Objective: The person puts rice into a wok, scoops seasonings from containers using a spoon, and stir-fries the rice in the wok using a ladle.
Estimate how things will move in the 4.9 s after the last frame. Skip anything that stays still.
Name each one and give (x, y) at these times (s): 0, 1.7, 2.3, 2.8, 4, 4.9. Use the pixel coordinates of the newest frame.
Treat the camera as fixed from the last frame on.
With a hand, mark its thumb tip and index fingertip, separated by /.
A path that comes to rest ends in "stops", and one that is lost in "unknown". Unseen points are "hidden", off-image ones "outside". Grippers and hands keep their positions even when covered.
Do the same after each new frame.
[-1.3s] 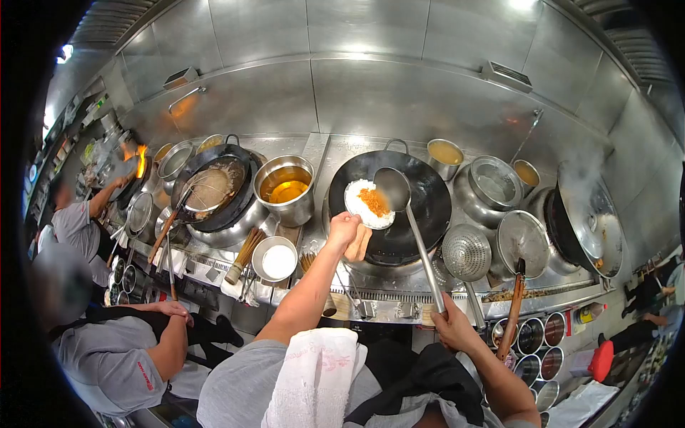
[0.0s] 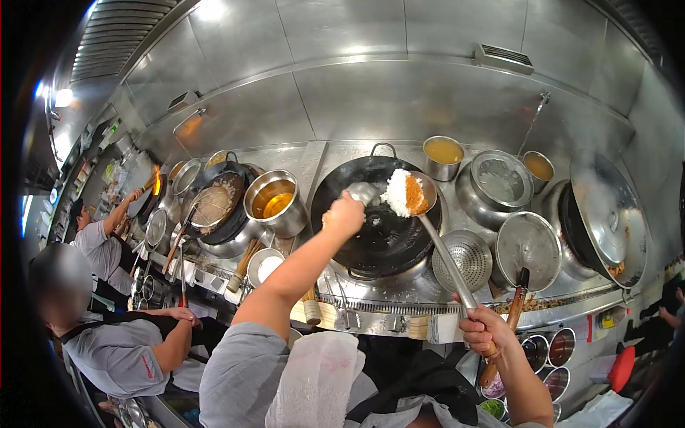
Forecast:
black wok: (376, 217) (376, 217) (376, 217) (376, 217) (368, 233) (379, 214)
steel ladle with wooden grip: (444, 253) (386, 272) (402, 231) (395, 239) (383, 314) (378, 237)
shallow steel bowl: (362, 195) outside outside outside hidden hidden
folded orange cloth: hidden outside (294, 371) (340, 299) (337, 303) (349, 279)
portion of white rice: (402, 193) (369, 217) (369, 217) (368, 218) (365, 239) (373, 220)
left hand: (354, 204)/(348, 204) outside (278, 365)/(304, 345) (344, 287)/(346, 284) (339, 289)/(339, 292) (350, 263)/(351, 267)
right hand: (472, 309)/(459, 296) (420, 310)/(428, 310) (435, 294)/(436, 267) (434, 307)/(433, 280) (437, 376)/(434, 351) (406, 289)/(405, 265)

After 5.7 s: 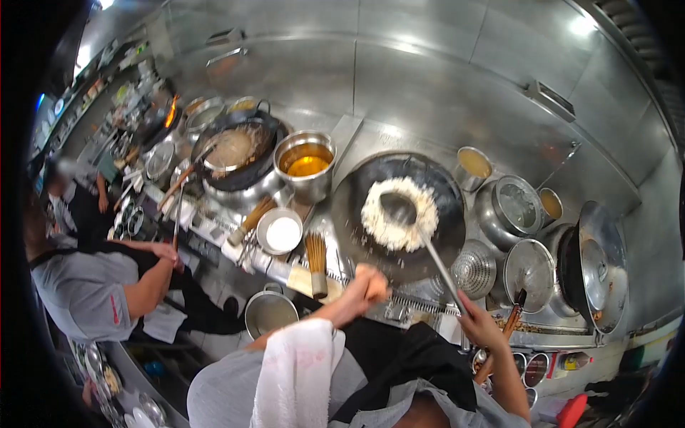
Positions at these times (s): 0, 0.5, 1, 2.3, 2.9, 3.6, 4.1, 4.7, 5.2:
black wok: (398, 217) (397, 223) (398, 221) (404, 206) (395, 224) (399, 221) (409, 205) (408, 205) (404, 217)
steel ladle with wooden grip: (432, 253) (431, 258) (430, 251) (426, 225) (428, 261) (422, 248) (436, 220) (420, 214) (426, 253)
folded orange cloth: (374, 284) (365, 301) (368, 295) (379, 264) (364, 304) (373, 283) (381, 264) (380, 263) (377, 285)
portion of white rice: (399, 214) (415, 199) (409, 199) (410, 210) (414, 195) (411, 200) (409, 210) (409, 205) (409, 215)
left hand: (377, 268)/(378, 272) (371, 289)/(371, 289) (374, 284)/(374, 285) (385, 253)/(384, 253) (371, 292)/(371, 290) (376, 266)/(377, 268) (387, 250)/(387, 252) (388, 251)/(386, 251) (382, 272)/(380, 272)
right hand: (460, 316)/(460, 291) (455, 331)/(457, 306) (450, 314)/(452, 294) (439, 283)/(441, 259) (449, 328)/(453, 304) (442, 328)/(447, 302) (455, 277)/(459, 251) (437, 261)/(440, 242) (462, 323)/(461, 298)

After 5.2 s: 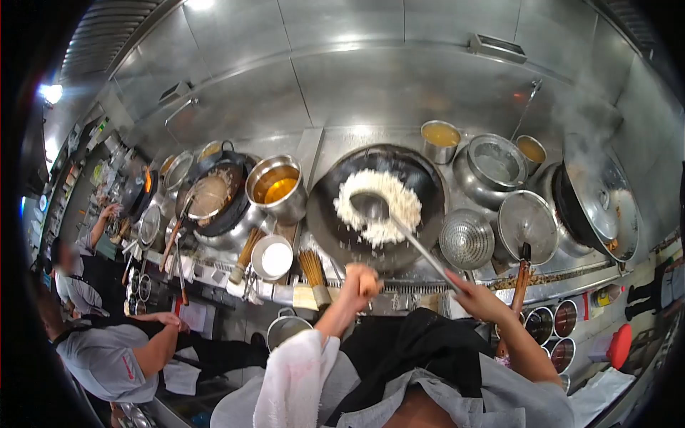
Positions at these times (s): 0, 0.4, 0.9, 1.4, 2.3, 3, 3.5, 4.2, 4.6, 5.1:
black wok: (377, 210) (375, 216) (380, 202) (381, 195) stops
steel ladle with wooden grip: (409, 238) (416, 233) (411, 251) (430, 196) (406, 259) stops
folded orange cloth: (366, 281) (366, 306) (364, 268) (364, 260) (357, 269) (365, 388) (386, 401) (363, 380) hidden hidden
small metal seasoning spoon: hidden hidden hidden hidden hidden hidden outside hidden hidden (547, 366)
left hand: (367, 268)/(366, 269) (366, 292)/(367, 292) (364, 250)/(364, 254) (365, 245)/(367, 247) (360, 253)/(367, 258) (380, 389)/(373, 394) (394, 405)/(388, 408) (369, 388)/(362, 392) (334, 369)/(328, 374) (326, 376)/(319, 380)
right hand: (457, 297)/(450, 271) (450, 293)/(442, 271) (451, 310)/(442, 289) (448, 285)/(450, 252) (456, 315)/(469, 294) outside outside outside (514, 306)/(506, 301) (575, 379)/(565, 375)

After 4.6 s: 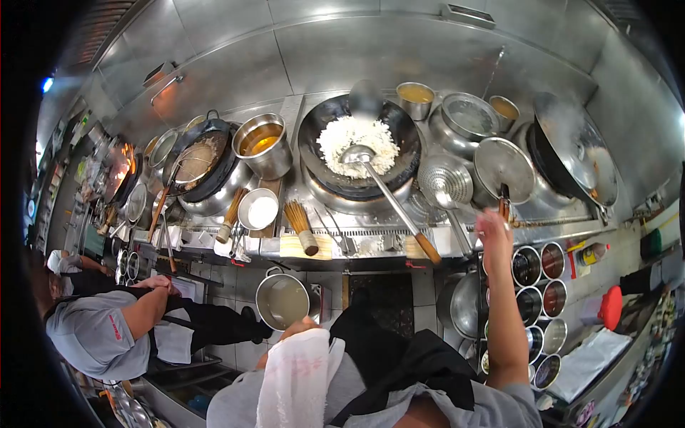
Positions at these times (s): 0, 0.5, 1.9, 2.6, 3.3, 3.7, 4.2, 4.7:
small metal seasoning spoon: hidden (542, 280) (510, 273) (553, 369) (503, 397) (507, 402) (475, 186) (511, 320)
left hand: (325, 319)/(319, 326) (317, 327)/(310, 333) (320, 342)/(315, 346) (219, 319)/(225, 323) (264, 311)/(276, 297) (249, 299)/(261, 293) (180, 279)/(182, 278) (172, 246)/(172, 232)
right hand: (495, 213)/(487, 211) (575, 292)/(563, 291) (545, 288)/(537, 283) (568, 374)/(557, 374) (516, 400)/(508, 398) (526, 403)/(519, 399) (500, 184)/(491, 184) (618, 355)/(615, 352)

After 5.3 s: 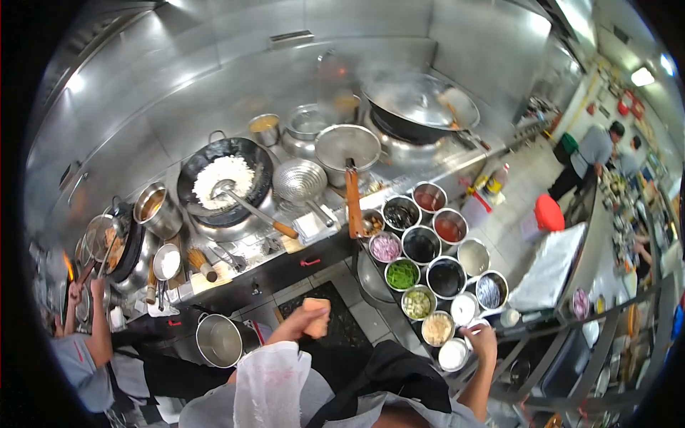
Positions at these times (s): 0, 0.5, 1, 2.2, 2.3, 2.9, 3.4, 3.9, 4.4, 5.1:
black wok: (225, 181) (225, 181) (225, 181) (225, 181) (225, 181) (226, 202) (226, 189) (226, 181) (224, 183) (224, 188)
steel ladle with wooden grip: (250, 209) (250, 209) (250, 209) (213, 161) (204, 155) (207, 136) (202, 152) (209, 136) (204, 145) (198, 154)
folded orange cloth: (316, 317) (351, 303) (285, 283) (216, 216) (216, 216) (226, 250) (222, 223) (218, 214) stops
left hand: (326, 309)/(326, 308) (336, 291)/(346, 287) (274, 269)/(288, 271) (214, 204)/(215, 206) (214, 205)/(215, 206) (225, 235)/(228, 238) (218, 212)/(221, 215) (214, 204)/(216, 206) stops
right hand: (461, 330)/(472, 330) (357, 301)/(358, 290) (284, 275)/(283, 271) (199, 135)/(201, 134) (179, 128)/(182, 133) (179, 69)/(187, 77) (164, 101)/(172, 107) (182, 82)/(191, 87) (169, 112)/(177, 115) (157, 104)/(165, 109)

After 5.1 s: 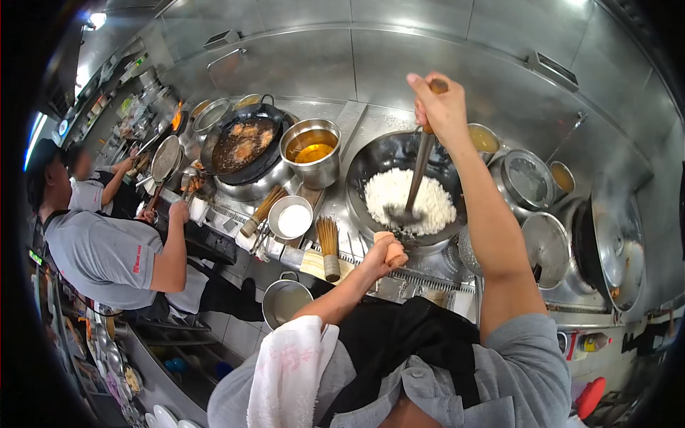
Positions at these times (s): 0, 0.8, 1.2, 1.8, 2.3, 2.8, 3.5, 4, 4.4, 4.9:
black wok: (407, 190) (404, 192) (406, 181) (405, 181) (407, 179) (405, 177) (405, 195) (408, 199) (406, 205) (403, 180)
steel ladle with wooden grip: (420, 171) (449, 175) (424, 158) (404, 160) (423, 138) (404, 143) (445, 153) (456, 171) (442, 158) (419, 164)
folded orange cloth: (391, 249) (380, 250) (385, 235) (386, 236) (385, 236) (386, 236) (389, 263) (379, 261) (377, 285) (385, 236)
portion of white rice: (410, 201) (391, 195) (396, 185) (401, 182) (402, 178) (405, 178) (405, 208) (408, 212) (416, 184) (393, 188)
left hand: (396, 236)/(398, 240) (381, 234)/(383, 238) (390, 227)/(392, 229) (389, 224)/(392, 226) (390, 223)/(392, 227) (389, 224)/(392, 228) (393, 250)/(395, 252) (385, 251)/(385, 255) (382, 267)/(387, 272) (391, 226)/(391, 226)
right hand: (411, 74)/(424, 94) (481, 58)/(496, 84) (457, 88)/(468, 109) (412, 99)/(424, 114) (447, 76)/(457, 95) (424, 86)/(439, 102) (461, 17)/(470, 58) (463, 43)/(483, 68) (464, 87)/(477, 109) (456, 103)/(464, 121)

